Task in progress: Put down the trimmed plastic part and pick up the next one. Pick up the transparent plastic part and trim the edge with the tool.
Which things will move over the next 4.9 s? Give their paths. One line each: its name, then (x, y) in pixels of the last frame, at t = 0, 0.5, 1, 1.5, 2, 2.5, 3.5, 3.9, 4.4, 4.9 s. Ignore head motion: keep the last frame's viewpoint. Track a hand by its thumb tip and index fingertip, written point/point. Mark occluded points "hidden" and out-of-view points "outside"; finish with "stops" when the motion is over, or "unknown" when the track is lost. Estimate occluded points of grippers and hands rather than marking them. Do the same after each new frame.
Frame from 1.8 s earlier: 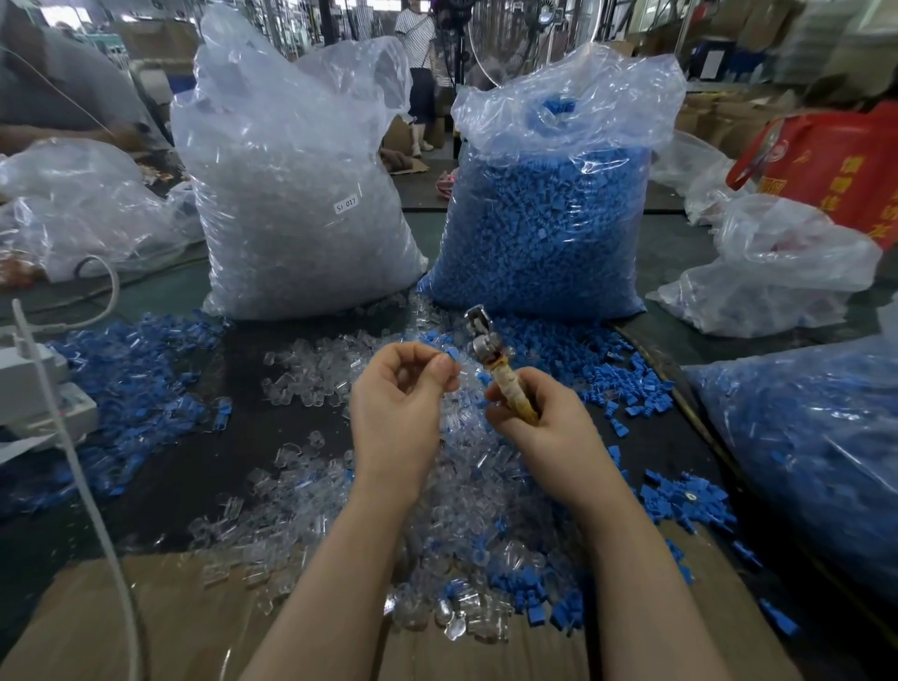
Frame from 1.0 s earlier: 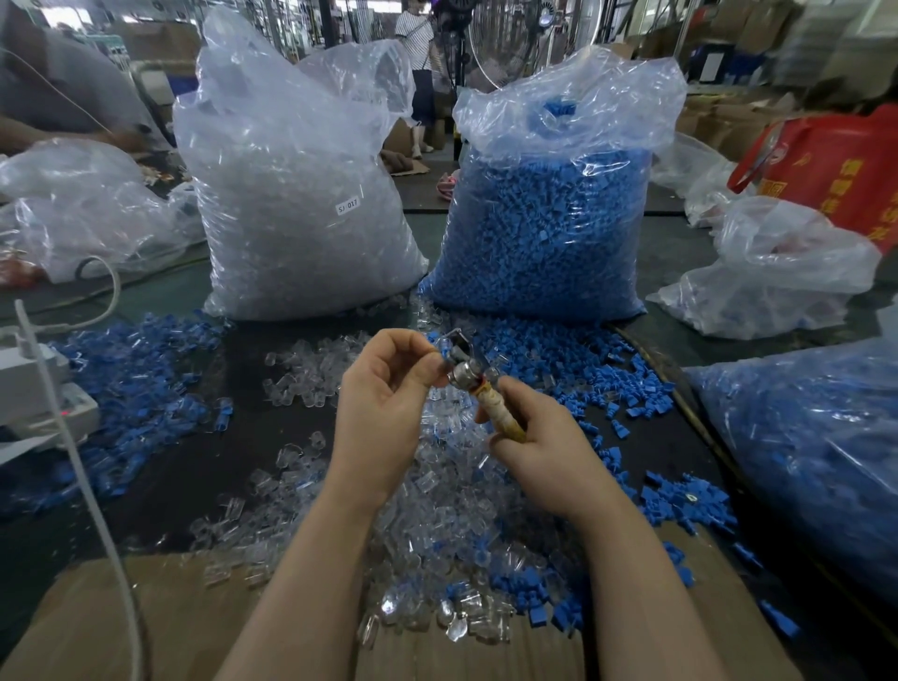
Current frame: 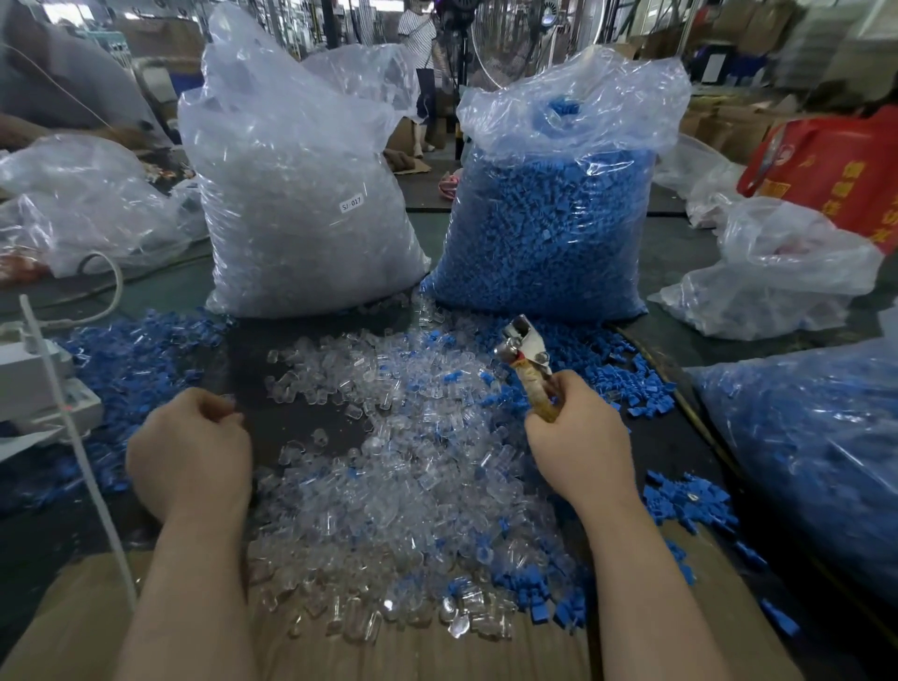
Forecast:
metal cutting pliers with taped handle: (529, 366) (540, 392) (538, 397) (534, 395) (536, 369) (528, 350) (505, 355) (510, 353) (521, 355) (492, 385)
small transparent plastic part: hidden hidden hidden hidden (408, 423) (461, 384) (481, 387) (485, 389) (469, 375) (457, 364)
left hand: (227, 412)/(226, 410) (288, 395)/(268, 379) (399, 417)/(398, 420) (405, 421)/(395, 414) (405, 425)/(411, 419) (451, 387)/(460, 379) (480, 395)/(489, 382) (484, 396)/(489, 385) (464, 376)/(459, 372) (448, 362)/(448, 358)
right hand: (532, 410)/(537, 406) (556, 429)/(570, 423) (557, 435)/(572, 431) (552, 430)/(565, 430) (550, 408)/(558, 407) (510, 384)/(528, 392) (489, 389)/(505, 405) (491, 394)/(496, 402) (507, 405)/(502, 399) (485, 436)/(487, 418)

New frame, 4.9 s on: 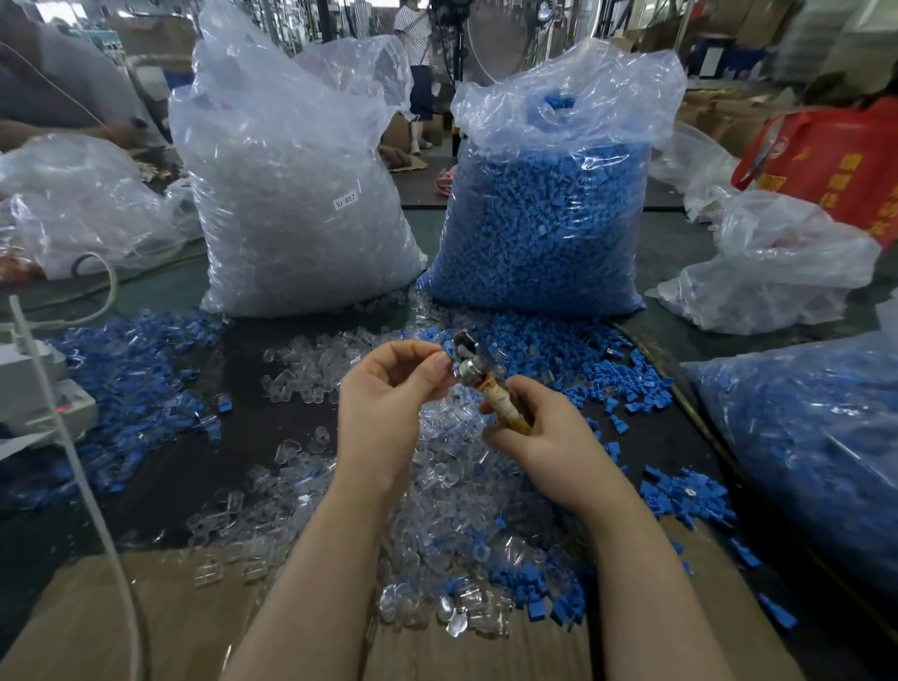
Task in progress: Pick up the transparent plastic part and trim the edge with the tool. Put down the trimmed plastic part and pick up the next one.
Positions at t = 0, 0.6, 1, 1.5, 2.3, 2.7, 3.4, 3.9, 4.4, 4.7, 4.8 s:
metal cutting pliers with taped handle: (488, 382) (489, 382) (489, 379) (525, 370) (542, 383) (535, 395) (534, 386) (509, 349) stops
small transparent plastic part: (453, 361) (454, 357) (428, 348) hidden hidden hidden hidden hidden hidden hidden hidden
small transparent plastic part: hidden hidden hidden hidden hidden hidden (409, 390) (450, 375) (476, 383) stops
left hand: (444, 359)/(444, 355) (448, 362)/(449, 356) (425, 353)/(421, 346) (219, 426)/(224, 419) (304, 398)/(294, 387) (394, 413)/(391, 398) (410, 391)/(406, 385) (448, 380)/(443, 376) (470, 390)/(474, 384) (478, 392)/(485, 386) (477, 393)/(481, 385)
right hand: (482, 433)/(483, 415) (499, 434)/(496, 425) (498, 428)/(495, 416) (532, 412)/(545, 413) (558, 418)/(571, 421) (553, 430)/(565, 423) (554, 422)/(568, 418) (491, 386)/(501, 381) stops

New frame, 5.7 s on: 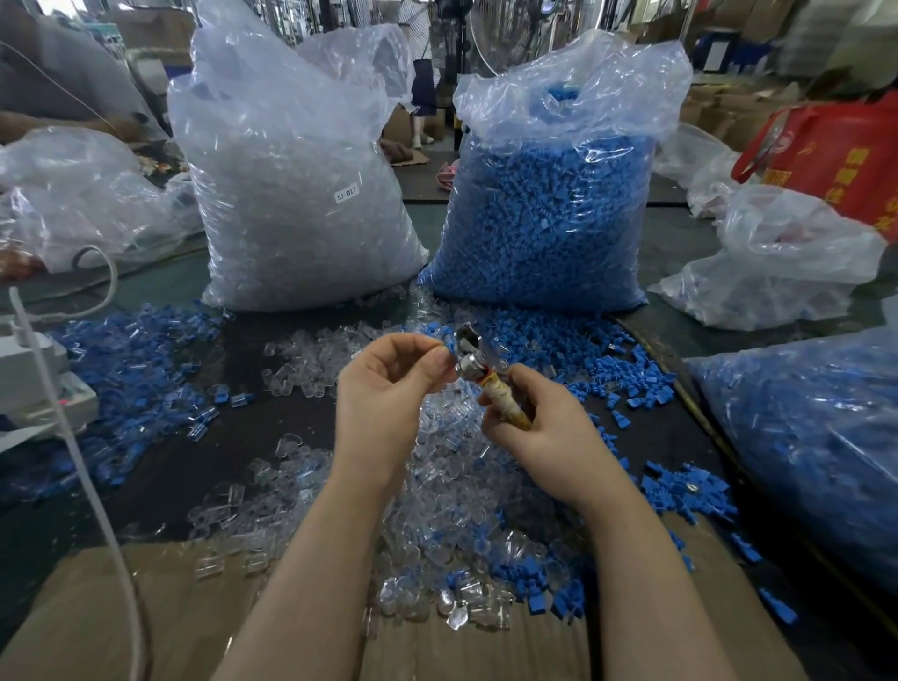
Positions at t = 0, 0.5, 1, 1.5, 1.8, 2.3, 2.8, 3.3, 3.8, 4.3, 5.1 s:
metal cutting pliers with taped handle: (488, 376) (487, 376) (487, 375) (540, 370) (558, 384) (541, 389) (534, 390) (541, 364) (530, 342) (524, 341) (524, 349)
small transparent plastic part: (452, 351) (452, 347) (436, 338) hidden hidden hidden hidden hidden hidden hidden hidden
small transparent plastic part: hidden hidden hidden hidden hidden hidden hidden (426, 373) (460, 363) (481, 371) (478, 360)
left hand: (445, 355)/(443, 349) (445, 352)/(446, 348) (435, 348)/(430, 339) (224, 417)/(222, 422) (222, 412)/(204, 413) (424, 405)/(419, 383) (420, 407)/(418, 383) (432, 374)/(423, 366) (458, 367)/(453, 364) (477, 376)/(477, 371) (475, 364)/(471, 362)
right hand: (483, 420)/(489, 406) (498, 426)/(490, 412) (498, 425)/(492, 406) (550, 405)/(562, 406) (568, 418)/(585, 413) (551, 422)/(567, 409) (550, 424)/(565, 418) (547, 394)/(563, 396) (505, 371)/(510, 372) (493, 372)/(506, 364) (505, 381)/(504, 372)

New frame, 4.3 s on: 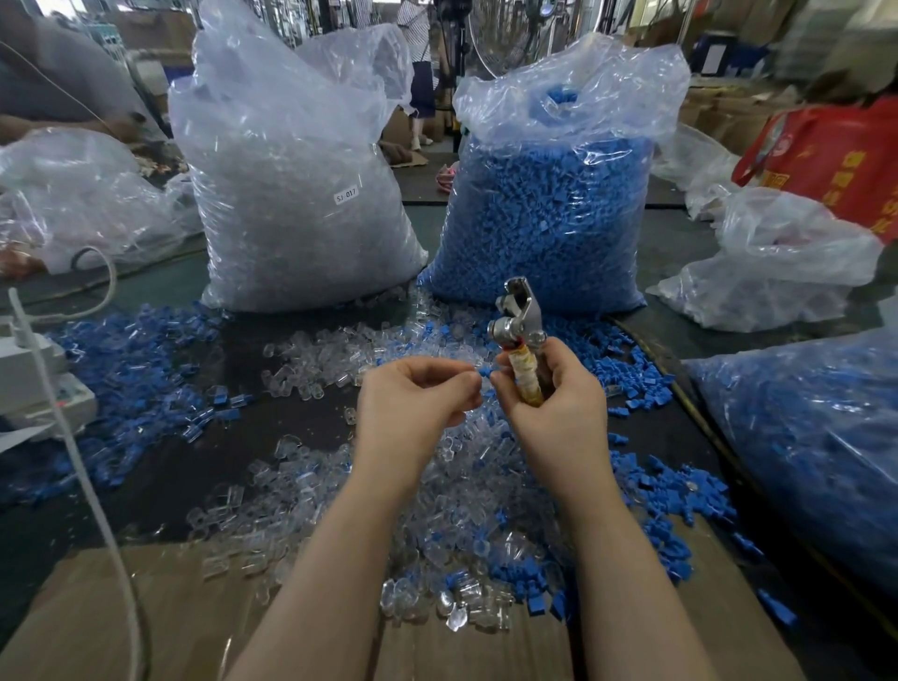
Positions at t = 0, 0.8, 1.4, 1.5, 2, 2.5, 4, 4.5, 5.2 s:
metal cutting pliers with taped handle: (521, 343) (521, 350) (502, 373) (502, 373) (503, 372) (548, 363) (542, 387) (545, 365) (523, 342)
small transparent plastic part: (478, 372) (475, 361) (467, 346) (467, 346) (469, 343) hidden hidden hidden hidden
small transparent plastic part: hidden hidden hidden hidden hidden hidden hidden (390, 370) (486, 373)
left hand: (474, 377)/(474, 372) (472, 365)/(468, 363) (462, 352)/(461, 344) (464, 354)/(462, 345) (464, 350)/(465, 343) (242, 397)/(238, 397) (401, 418)/(401, 416) (402, 372)/(396, 387) (491, 387)/(491, 375)
right hand: (490, 373)/(503, 365) (502, 382)/(501, 373) (494, 418)/(485, 398) (498, 420)/(484, 400) (507, 419)/(493, 407) (552, 398)/(558, 400) (552, 416)/(565, 416) (548, 389)/(564, 396) (491, 367)/(496, 372)

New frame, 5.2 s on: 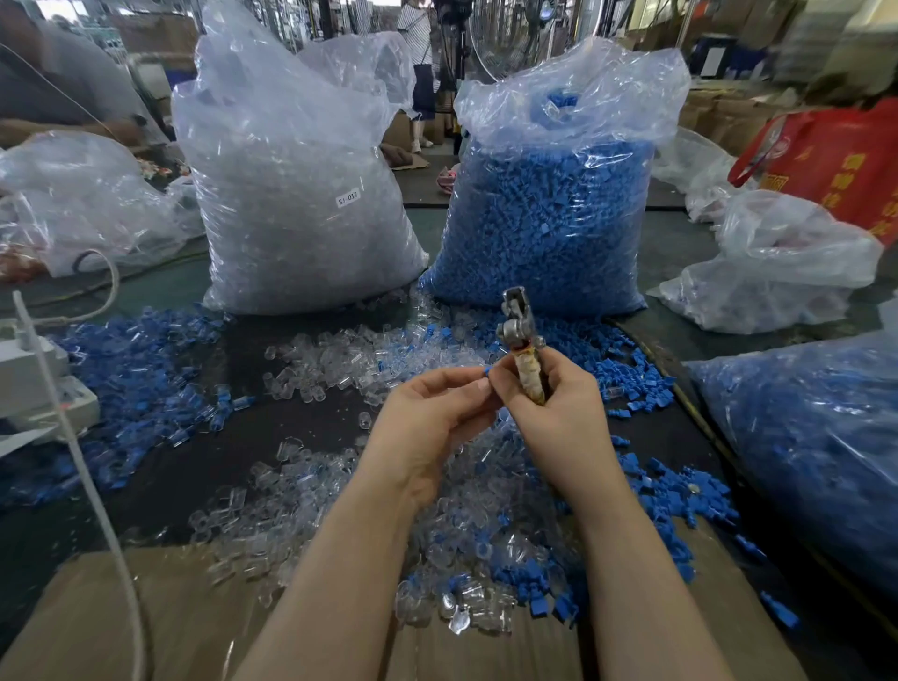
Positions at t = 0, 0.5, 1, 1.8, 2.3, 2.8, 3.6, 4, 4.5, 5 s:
metal cutting pliers with taped handle: (522, 344) (540, 339) (536, 337) (526, 340) (524, 342) (500, 368) (497, 374) (517, 360) (582, 379) (556, 390)
small transparent plastic part: (485, 375) (497, 377) (476, 361) (488, 369) (486, 366) (464, 346) (466, 347) (352, 341) hidden hidden
left hand: (491, 389)/(491, 377) (493, 400)/(497, 369) (470, 356)/(469, 364) (483, 375)/(493, 363) (481, 369)/(485, 365) (455, 349)/(459, 341) (457, 351)/(460, 342) (354, 350)/(354, 340) (202, 421)/(203, 416) (402, 416)/(391, 389)
right hand: (490, 370)/(496, 375) (508, 367)/(502, 359) (497, 370)/(502, 362) (497, 376)/(505, 366) (497, 373)/(498, 371) (487, 410)/(480, 398) (502, 421)/(485, 411) (512, 401)/(514, 397) (584, 406)/(600, 407) (563, 422)/(577, 410)

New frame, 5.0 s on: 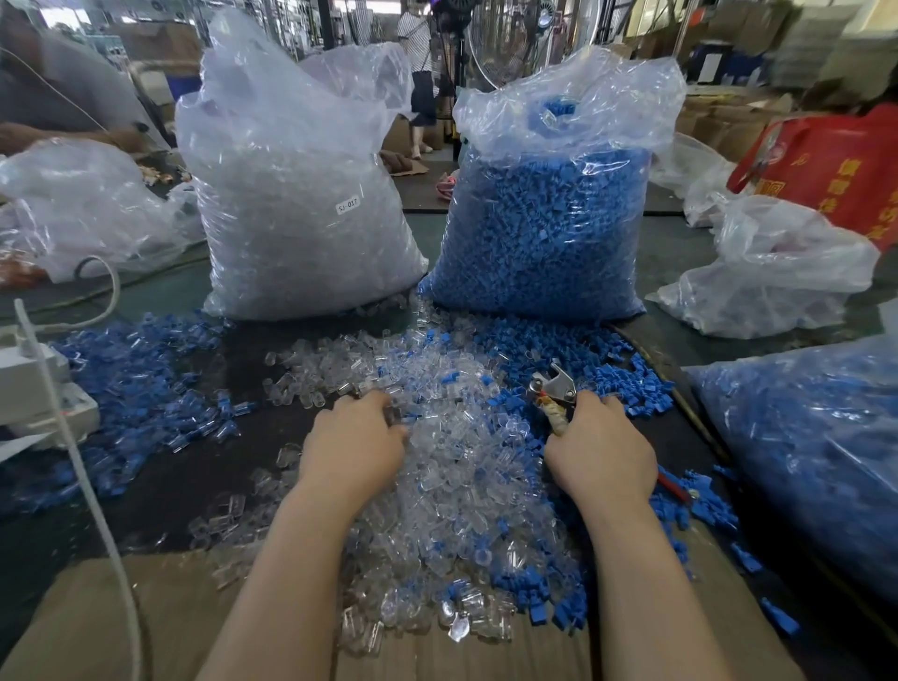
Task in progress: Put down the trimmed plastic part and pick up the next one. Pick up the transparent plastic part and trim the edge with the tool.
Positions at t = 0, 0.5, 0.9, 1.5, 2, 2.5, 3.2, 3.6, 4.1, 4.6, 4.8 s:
metal cutting pliers with taped handle: (554, 396) (555, 393) (544, 394) (540, 368) (540, 355) (519, 357) (521, 354) (512, 359) (495, 380) stops
small transparent plastic part: hidden hidden hidden (408, 390) (457, 377) (467, 375) (483, 379) (481, 377) (460, 359) stops
left hand: (400, 422)/(389, 396) (398, 421)/(400, 402) (401, 419)/(402, 424) (406, 384)/(406, 397) (462, 394)/(463, 372) (461, 373)/(458, 370) (483, 383)/(486, 380) (478, 374)/(473, 379) (453, 358)/(453, 361) (458, 365)/(457, 365) (457, 366)/(458, 367)
right hand: (561, 428)/(576, 416) (560, 427)/(579, 416) (552, 421)/(567, 422) (525, 383)/(542, 393) (511, 374)/(523, 385) (486, 376)/(502, 387) (491, 372)/(504, 388) (488, 385)/(487, 390) (481, 412)/(482, 403) (485, 422)/(477, 406) (495, 427)/(484, 414)

